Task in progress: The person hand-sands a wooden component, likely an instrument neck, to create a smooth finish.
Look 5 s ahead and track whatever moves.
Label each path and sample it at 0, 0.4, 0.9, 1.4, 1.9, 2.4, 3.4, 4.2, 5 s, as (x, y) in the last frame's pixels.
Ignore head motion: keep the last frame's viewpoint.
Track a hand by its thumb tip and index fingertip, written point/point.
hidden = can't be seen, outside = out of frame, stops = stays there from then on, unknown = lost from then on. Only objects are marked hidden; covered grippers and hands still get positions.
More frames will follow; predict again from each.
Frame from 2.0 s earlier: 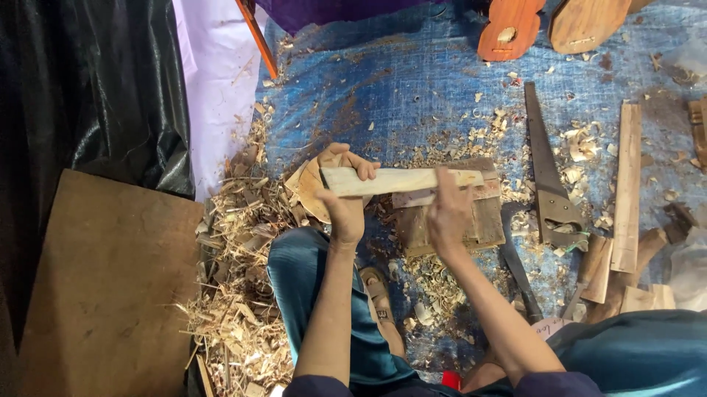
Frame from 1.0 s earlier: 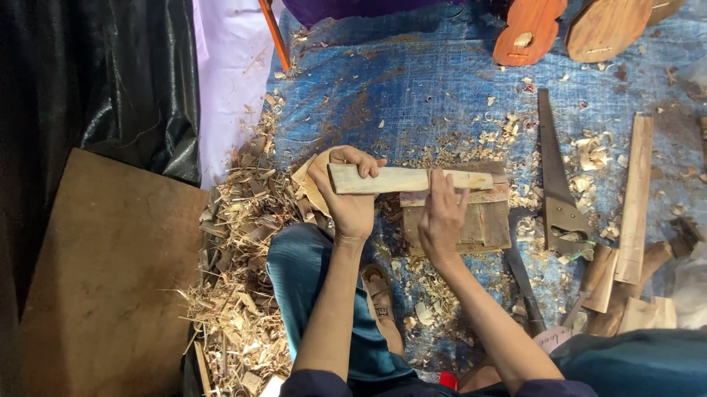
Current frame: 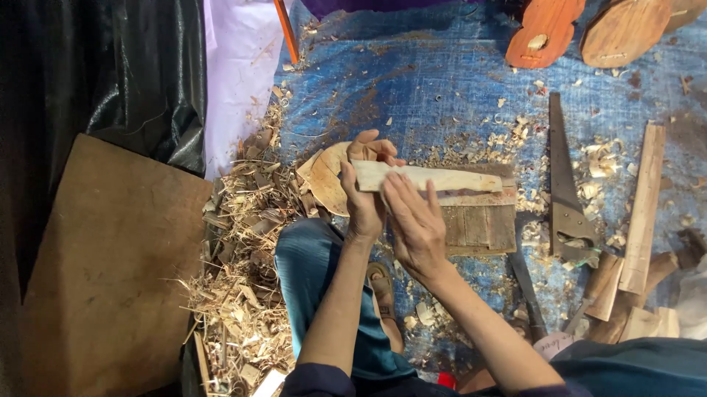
left hand: (340, 162)/(373, 133) (344, 165)/(377, 134) (344, 164)/(375, 135) (328, 162)/(370, 144) (327, 164)/(368, 142) (340, 164)/(376, 137) (404, 186)/(412, 151) (403, 186)/(412, 154) (407, 184)/(418, 167)
right hand: (391, 210)/(382, 182) (396, 211)/(387, 185) (443, 200)/(435, 175) (473, 199)/(472, 176) (445, 198)/(440, 175) (435, 199)/(432, 172) (460, 188)/(459, 164) (451, 192)/(454, 167) (492, 202)/(495, 182)

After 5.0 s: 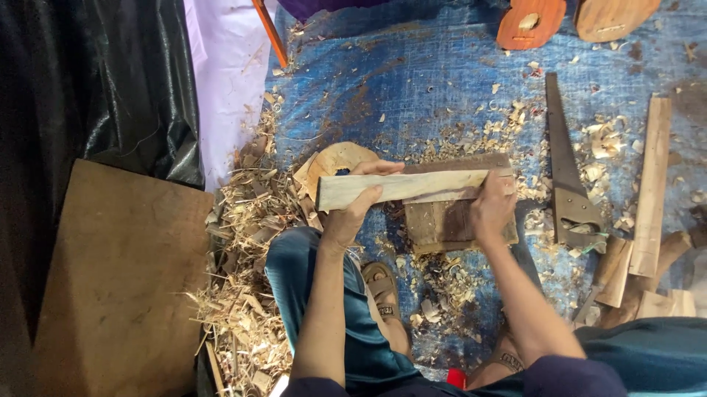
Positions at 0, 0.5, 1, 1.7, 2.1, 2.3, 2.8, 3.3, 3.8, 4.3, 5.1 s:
pale tapered wooden instrument neck: (407, 186) (403, 184) (395, 175) (389, 172) (393, 172) (389, 173) (394, 175) (387, 178) (378, 184) (391, 173) (402, 174)
left hand: (383, 183)/(393, 165) (379, 180)/(385, 176) (357, 150)/(361, 164) (351, 148)/(354, 164) (356, 149)/(356, 164) (355, 152)/(356, 164) (367, 153)/(367, 169) (310, 172)/(341, 158) (264, 182)/(287, 182) (290, 179)/(312, 185) (309, 162)/(340, 159)
right hand: (486, 190)/(488, 169) (483, 189)/(489, 168) (489, 190)/(487, 168) (477, 196)/(478, 169) (458, 193)/(451, 166) (459, 191)/(456, 165) (445, 188)/(432, 166) (448, 193)/(447, 168) (435, 195)/(422, 175) (389, 221)/(371, 209) (373, 211)/(357, 191)

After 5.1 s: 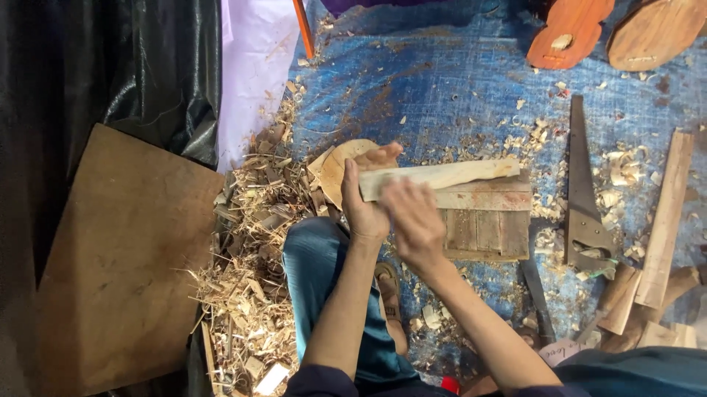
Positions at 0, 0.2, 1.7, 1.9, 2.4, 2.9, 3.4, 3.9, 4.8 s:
pale tapered wooden instrument neck: (439, 175) (444, 173) (424, 186) (421, 183) (423, 186) (414, 186) (414, 184) (403, 188) (407, 190)
small piece of sandpaper: hidden hidden hidden hidden hidden (435, 173) (430, 178) (457, 182) (475, 184)
left hand: (346, 153)/(377, 154) (351, 154)/(386, 147) (321, 166)/(351, 174) (326, 163)/(353, 171) (329, 165)/(354, 179) (310, 187)/(320, 150) (364, 168)/(380, 169) (354, 166)/(362, 175) (371, 169)/(376, 164)
right hand: (398, 210)/(385, 188) (394, 207)/(376, 189) (459, 196)/(449, 172) (428, 200)/(413, 180) (455, 189)/(444, 166) (436, 195)/(433, 171) (431, 197)/(429, 179) (448, 208)/(453, 179) (478, 203)/(469, 184)

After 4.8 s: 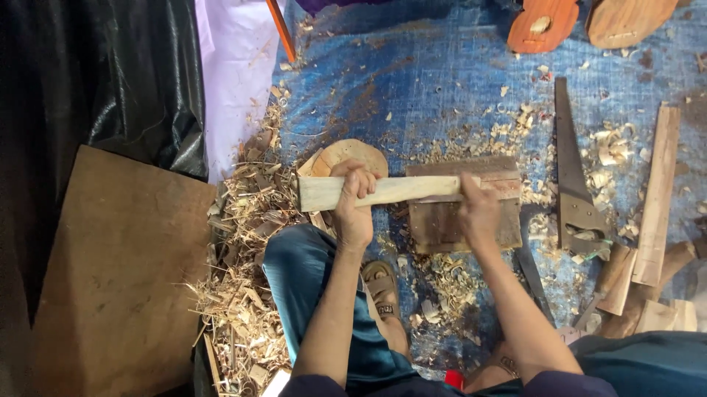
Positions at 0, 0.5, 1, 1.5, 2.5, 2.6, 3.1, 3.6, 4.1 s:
small piece of sandpaper: (464, 178) (441, 182) hidden hidden (472, 181) (472, 183) (472, 180) (474, 181) hidden
left hand: (353, 171)/(359, 165) (343, 170)/(346, 161) (342, 170)/(331, 164) (334, 171)/(322, 167) (339, 168)/(328, 162) (337, 169)/(330, 161) (346, 170)/(336, 161) (356, 170)/(347, 157) (362, 173)/(347, 148)
right hand: (468, 197)/(457, 178) (445, 200)/(437, 177) (428, 204)/(417, 180) (418, 203)/(403, 180) (483, 192)/(471, 174) (478, 190)/(465, 175) (476, 191)/(468, 171) (477, 199)/(470, 175) (429, 199)/(421, 173)

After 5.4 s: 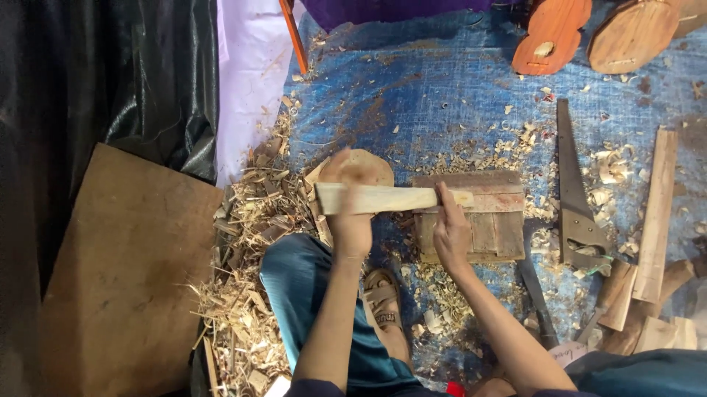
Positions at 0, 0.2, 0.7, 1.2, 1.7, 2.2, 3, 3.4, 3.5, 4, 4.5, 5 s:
pale tapered wooden instrument neck: (394, 198) (401, 195) (410, 192) (418, 189) (420, 189) (419, 193) (418, 191) (424, 190) (430, 194) (431, 202) (431, 195) (430, 195)
small piece of sandpaper: (439, 191) (448, 190) (429, 190) (410, 187) (416, 185) (422, 186) (452, 181) (469, 177) (448, 177) (440, 181) (439, 179) (458, 179)
left hand: (353, 180)/(346, 153) (322, 182)/(339, 191) (314, 176)/(345, 167) (333, 171)/(353, 168) (336, 173)/(354, 166) (337, 175)/(356, 168) (343, 178)/(357, 167) (383, 184)/(376, 142) (396, 197)/(388, 141) (406, 214)/(413, 164) (392, 198)/(396, 182) (388, 193)/(399, 188)
right hand: (440, 208)/(439, 182) (451, 208)/(448, 181) (433, 203)/(424, 183) (416, 218)/(403, 192) (407, 218)/(405, 191) (419, 208)/(413, 191) (450, 197)/(444, 177) (462, 195)/(460, 176) (447, 197)/(440, 177) (441, 207)/(436, 185) (441, 202)/(435, 182) (458, 197)/(454, 178)

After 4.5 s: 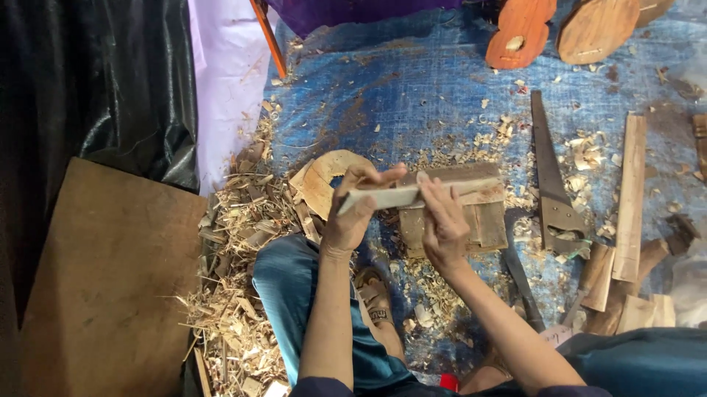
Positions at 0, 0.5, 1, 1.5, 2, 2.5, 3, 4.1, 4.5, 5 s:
pale tapered wooden instrument neck: (415, 194) (415, 194) (422, 200) (431, 202) (436, 201) (435, 201) (440, 204) (426, 196) (416, 194) (416, 190)
small piece of sandpaper: (422, 178) (439, 177) (500, 183) (499, 183) (500, 183) (493, 182) (500, 183) (450, 178) (430, 176) (440, 174)
left hand: (377, 200)/(380, 183) (372, 195)/(383, 189) (375, 203)/(382, 197) (384, 201)/(391, 200) (390, 204)/(395, 205) (390, 199)/(397, 200) (393, 207)/(397, 209) (379, 191)/(384, 191) (374, 189)/(380, 187) (370, 184)/(376, 181)
right hand: (425, 201)/(418, 181) (441, 195)/(436, 176) (502, 196)/(500, 182) (499, 195)/(499, 178) (500, 195)/(497, 182) (493, 193)/(489, 182) (500, 196)/(496, 181) (453, 189)/(446, 175) (431, 195)/(425, 177) (444, 188)/(436, 170)

